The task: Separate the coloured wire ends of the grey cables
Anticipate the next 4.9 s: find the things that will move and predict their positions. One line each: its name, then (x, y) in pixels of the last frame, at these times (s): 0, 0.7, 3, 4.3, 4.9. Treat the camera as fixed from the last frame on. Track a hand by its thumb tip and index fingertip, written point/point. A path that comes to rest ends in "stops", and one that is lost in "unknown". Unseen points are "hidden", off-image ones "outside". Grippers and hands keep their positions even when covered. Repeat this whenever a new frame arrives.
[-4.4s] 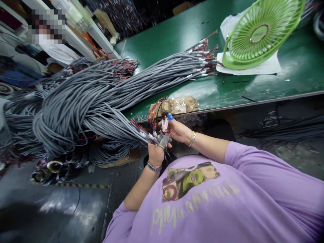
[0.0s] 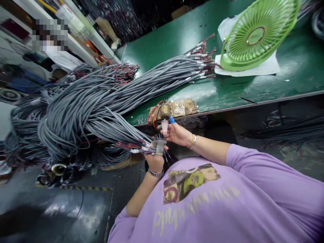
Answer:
bunch of grey cables with coloured wire ends: (119, 130) (120, 131) (105, 144) (108, 143) (106, 142)
left hand: (162, 142)/(165, 147) (163, 137)/(166, 141) (143, 149)/(148, 143) (131, 134)/(139, 134) (142, 147)/(140, 135)

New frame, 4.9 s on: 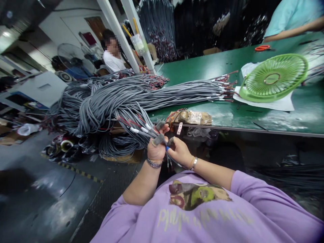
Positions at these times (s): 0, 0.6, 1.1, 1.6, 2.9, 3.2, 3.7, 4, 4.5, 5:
bunch of grey cables with coloured wire ends: (136, 123) (146, 125) (141, 126) (142, 125) (146, 122) (145, 120) (145, 122) (146, 121) stops
left hand: (163, 134)/(162, 126) (179, 151)/(179, 147) (128, 134)/(138, 135) (164, 145)/(167, 145) (176, 142)/(174, 147) (173, 139)/(173, 143) (174, 141)/(173, 146) (175, 143)/(173, 147) (173, 142)/(172, 146) (176, 141)/(175, 144)
right hand: (168, 148)/(171, 146) (178, 146)/(177, 143) (186, 146)/(187, 147) (186, 144)/(187, 145) (174, 139)/(175, 140) (176, 141)/(179, 142) (179, 140)/(180, 142) (173, 140)/(174, 140) (175, 140)/(175, 140) (181, 125)/(178, 132)

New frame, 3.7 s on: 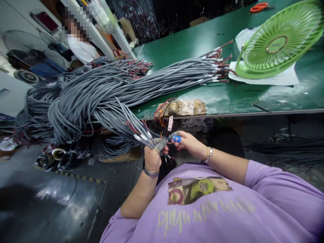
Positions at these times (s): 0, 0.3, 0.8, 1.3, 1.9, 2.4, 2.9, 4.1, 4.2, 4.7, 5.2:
bunch of grey cables with coloured wire ends: (126, 124) (126, 123) (126, 122) (125, 121) (128, 119) stops
left hand: (165, 140)/(165, 145) (167, 142)/(166, 146) (164, 141)/(165, 146) (167, 140)/(167, 143) (170, 137)/(169, 141) (170, 139)/(169, 144) (170, 137)/(169, 141) (169, 137)/(170, 142) (169, 136)/(171, 141) (171, 137)/(171, 142) (168, 138)/(169, 143)
right hand: (171, 139)/(172, 139) (163, 141)/(166, 138) (166, 139)/(166, 138) (171, 120)/(169, 128) (173, 112)/(168, 123) (176, 114)/(167, 124) (175, 115)/(167, 125) (174, 118)/(172, 126) (175, 118)/(173, 127) (174, 113)/(168, 123) (171, 118)/(167, 124)

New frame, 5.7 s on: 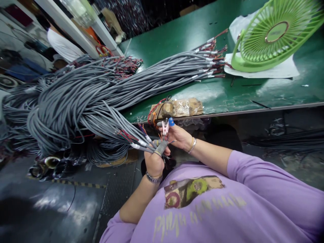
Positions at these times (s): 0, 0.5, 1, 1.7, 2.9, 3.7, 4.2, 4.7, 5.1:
left hand: (164, 142)/(166, 147) (162, 144)/(164, 148) (163, 142)/(164, 147) (162, 144)/(163, 148) (161, 140)/(163, 146) (161, 143)/(164, 149) (163, 141)/(165, 147) (162, 144)/(165, 150) (170, 148)/(171, 154)
right hand: (167, 116)/(163, 127) (172, 115)/(162, 125) (168, 117)/(163, 127) (172, 116)/(163, 124) (167, 115)/(162, 125) (165, 121)/(161, 126) (167, 115)/(162, 127) (169, 123)/(165, 136) (167, 143)/(171, 143)

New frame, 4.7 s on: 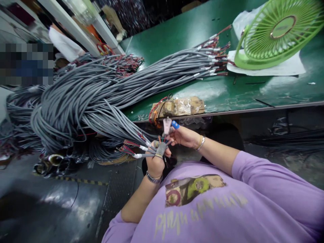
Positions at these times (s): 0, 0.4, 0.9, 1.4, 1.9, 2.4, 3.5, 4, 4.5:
left hand: (163, 143)/(166, 149) (172, 147)/(172, 153) (166, 142)/(167, 146) (167, 148)/(169, 153) (161, 144)/(164, 145) (165, 145)/(168, 150) (162, 145)/(165, 149) (162, 146)/(165, 150) (165, 147)/(166, 149)
right hand: (170, 122)/(166, 135) (169, 142)/(172, 142) (170, 143)/(171, 141) (163, 146)/(168, 146) (165, 140)/(170, 143) (160, 143)/(167, 143) (160, 141)/(165, 141) (163, 141)/(167, 142) (166, 132)/(168, 138)

